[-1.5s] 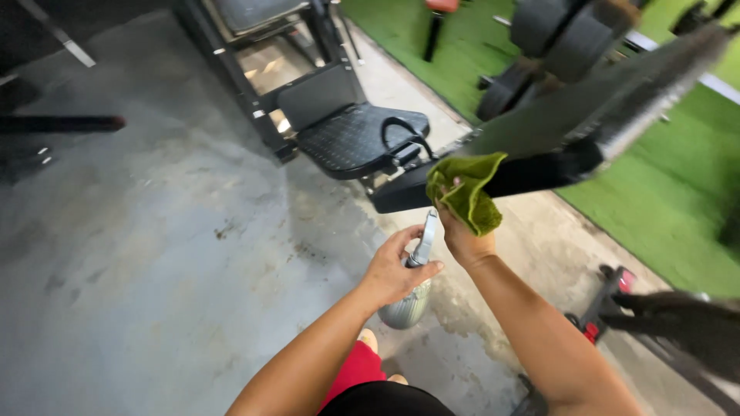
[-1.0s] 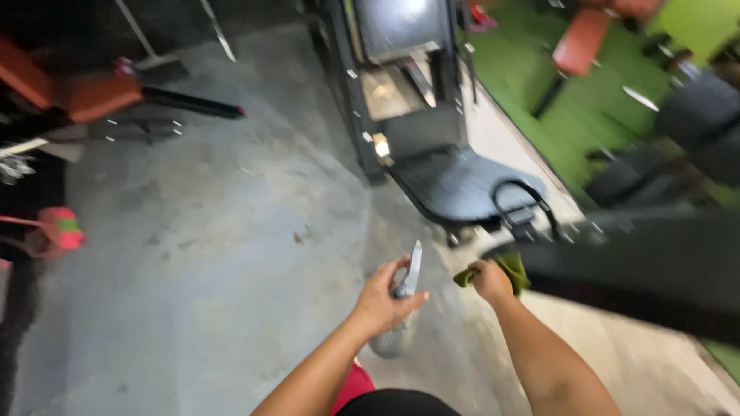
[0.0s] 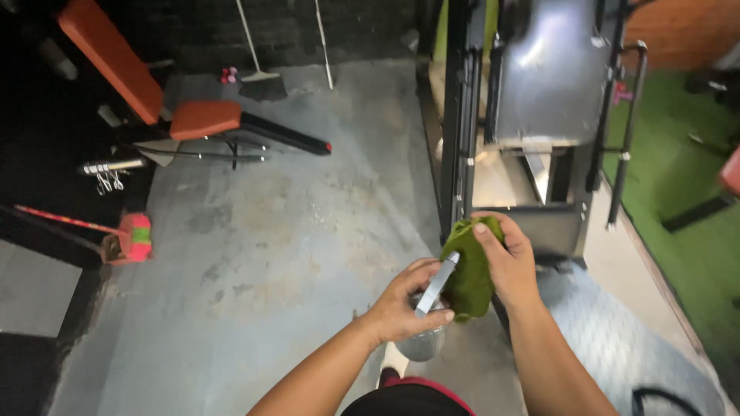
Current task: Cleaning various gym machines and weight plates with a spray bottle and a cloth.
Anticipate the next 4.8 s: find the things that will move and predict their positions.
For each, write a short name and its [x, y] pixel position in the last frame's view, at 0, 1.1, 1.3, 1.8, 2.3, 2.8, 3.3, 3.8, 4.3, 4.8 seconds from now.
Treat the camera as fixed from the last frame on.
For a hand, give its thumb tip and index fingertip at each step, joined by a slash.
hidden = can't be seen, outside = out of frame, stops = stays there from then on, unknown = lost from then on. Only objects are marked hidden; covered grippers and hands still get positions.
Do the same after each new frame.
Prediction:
silver spray bottle: [424, 324] [425, 65] [429, 53] [461, 5] outside outside outside outside outside outside
olive green cloth: [471, 267] [485, 73] [484, 59] outside outside outside outside outside outside outside
left hand: [448, 316]/[451, 267] [441, 53]/[450, 40] [444, 39]/[450, 31] outside outside outside outside outside outside outside
right hand: [476, 231]/[473, 217] [500, 65]/[485, 67] [496, 48]/[490, 48] outside outside outside outside outside outside outside

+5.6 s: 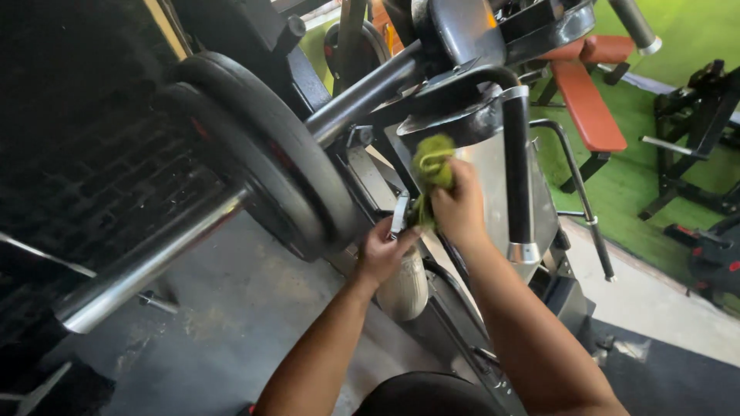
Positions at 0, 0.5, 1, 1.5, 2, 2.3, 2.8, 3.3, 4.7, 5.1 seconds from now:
silver spray bottle: [401, 272] [370, 308] [405, 280] [468, 238] [490, 220] [472, 215] [476, 225] [466, 221] [471, 241] [473, 242]
olive green cloth: [432, 171] [429, 144] [454, 221] [520, 79] [497, 80] [492, 104] [493, 200] [499, 117] [509, 263] [478, 237]
left hand: [417, 231]/[416, 223] [388, 275]/[387, 261] [417, 247]/[418, 242] [484, 198]/[478, 184] [495, 190]/[482, 181] [482, 194]/[464, 190] [487, 204]/[482, 197] [477, 196]/[467, 193] [487, 216]/[475, 211] [487, 218]/[475, 214]
right hand: [435, 192]/[441, 160] [417, 168]/[411, 149] [472, 219]/[467, 204] [520, 97]/[522, 75] [499, 86]/[490, 81] [494, 104]/[484, 102] [466, 225]/[469, 208] [472, 124]/[484, 108] [504, 277]/[510, 265] [470, 257]/[472, 237]

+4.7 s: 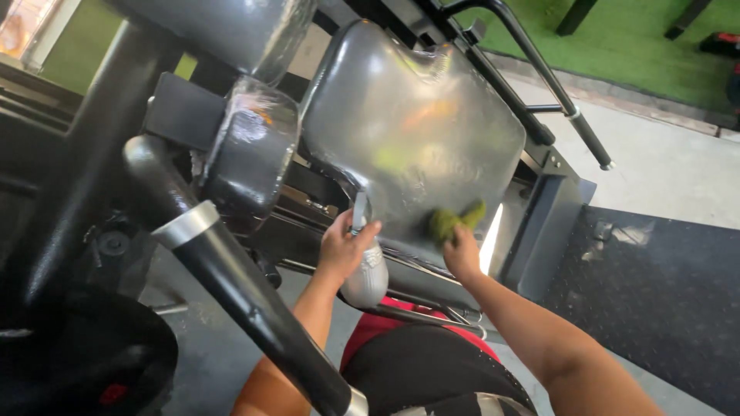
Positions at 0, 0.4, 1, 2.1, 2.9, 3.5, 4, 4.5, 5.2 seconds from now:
silver spray bottle: [363, 263] [365, 265] [376, 213] [357, 211] [340, 222] [399, 286] [380, 303] [332, 346] [240, 315]
olive green cloth: [453, 222] [395, 222] [415, 177] [383, 23] [337, 133] [483, 231] [418, 231] [411, 230] [219, 199]
left hand: [377, 225]/[369, 210] [377, 228]/[368, 214] [382, 170]/[378, 166] [356, 176]/[348, 163] [331, 187]/[322, 173] [413, 254]/[402, 240] [390, 269]/[377, 256] [329, 312]/[322, 306] [224, 280]/[223, 263]
right hand: [449, 241]/[454, 224] [390, 251]/[384, 229] [417, 203]/[426, 173] [385, 55]/[386, 28] [353, 160]/[347, 135] [467, 236]/[471, 233] [425, 245]/[421, 230] [413, 247]/[418, 232] [251, 215]/[216, 206]

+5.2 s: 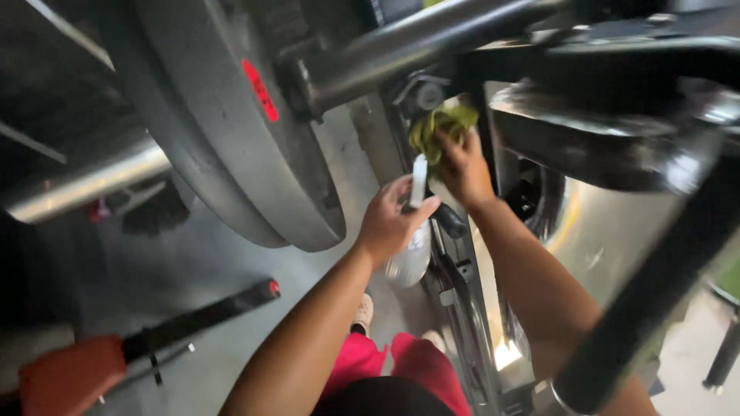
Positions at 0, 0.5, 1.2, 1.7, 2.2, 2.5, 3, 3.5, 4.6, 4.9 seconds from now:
silver spray bottle: [409, 237] [401, 242] [384, 295] [372, 283] [360, 281] [358, 283] [340, 286] [287, 362] [426, 4] [429, 23]
olive green cloth: [439, 131] [440, 142] [495, 242] [424, 202] [485, 170] [435, 122] [441, 160] [383, 74] [527, 4] [517, 12]
left hand: [435, 200]/[429, 184] [430, 212]/[413, 193] [410, 262]/[409, 248] [402, 251]/[398, 226] [391, 246]/[384, 218] [388, 248]/[385, 229] [379, 266]/[388, 245] [320, 374]/[370, 275] [462, 28]/outside [457, 35]/outside
right hand: [444, 164]/[435, 133] [439, 177]/[443, 148] [496, 252]/[495, 234] [421, 210]/[430, 204] [482, 174]/[485, 160] [415, 142]/[438, 105] [421, 160]/[435, 152] [387, 52]/outside outside [526, 1]/outside

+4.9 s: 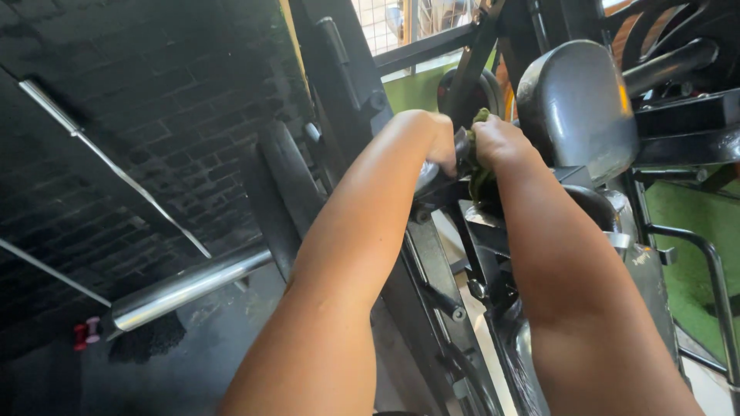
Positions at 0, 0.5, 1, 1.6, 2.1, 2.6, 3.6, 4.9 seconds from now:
silver spray bottle: [430, 171] [390, 103] [247, 180] [255, 308] [255, 296] [244, 317] outside [40, 373]
olive green cloth: [480, 156] [361, 193] [425, 149] [315, 149] [268, 129] [323, 191] [380, 355] [138, 302]
left hand: [450, 178]/[437, 156] [455, 66]/[432, 50] [304, 85]/[302, 84] [305, 248]/[289, 227] [306, 239]/[276, 222] [288, 263]/[267, 239] [227, 402]/[230, 359] [75, 333]/[80, 314]
right hand: [485, 150]/[479, 139] [384, 204]/[358, 182] [434, 159]/[425, 138] [319, 158]/[310, 153] [275, 128]/[277, 105] [310, 200]/[303, 158] [373, 374]/[377, 362] [152, 330]/[134, 302]

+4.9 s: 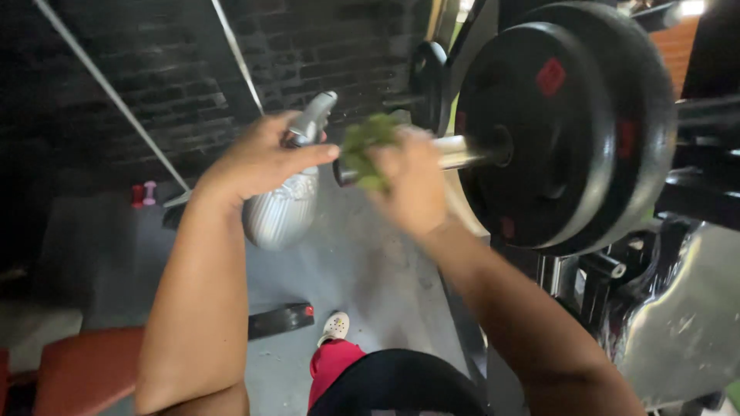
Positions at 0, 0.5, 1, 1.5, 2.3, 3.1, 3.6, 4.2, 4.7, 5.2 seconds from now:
silver spray bottle: [286, 187] [300, 141] [315, 154] [309, 162] [342, 84] [381, 103] [403, 94] [424, 50] [433, 90] [428, 61]
olive green cloth: [370, 150] [449, 134] [434, 143] [388, 153] [437, 141] [446, 139] [337, 226] [534, 169] [532, 189] [540, 166]
left hand: [333, 158]/[319, 144] [344, 131]/[348, 118] [354, 141]/[365, 129] [349, 145]/[355, 139] [361, 87]/[384, 93] [393, 109]/[417, 123] [409, 97]/[441, 121] [431, 40]/[466, 62] [447, 85]/[482, 100] [444, 54]/[475, 63]
right hand: [368, 184]/[374, 148] [443, 147]/[456, 126] [426, 163]/[432, 150] [391, 170]/[395, 146] [407, 150]/[442, 135] [481, 163]/[466, 117] [365, 229]/[385, 240] [526, 162]/[549, 164] [532, 174]/[557, 176] [519, 153]/[557, 160]

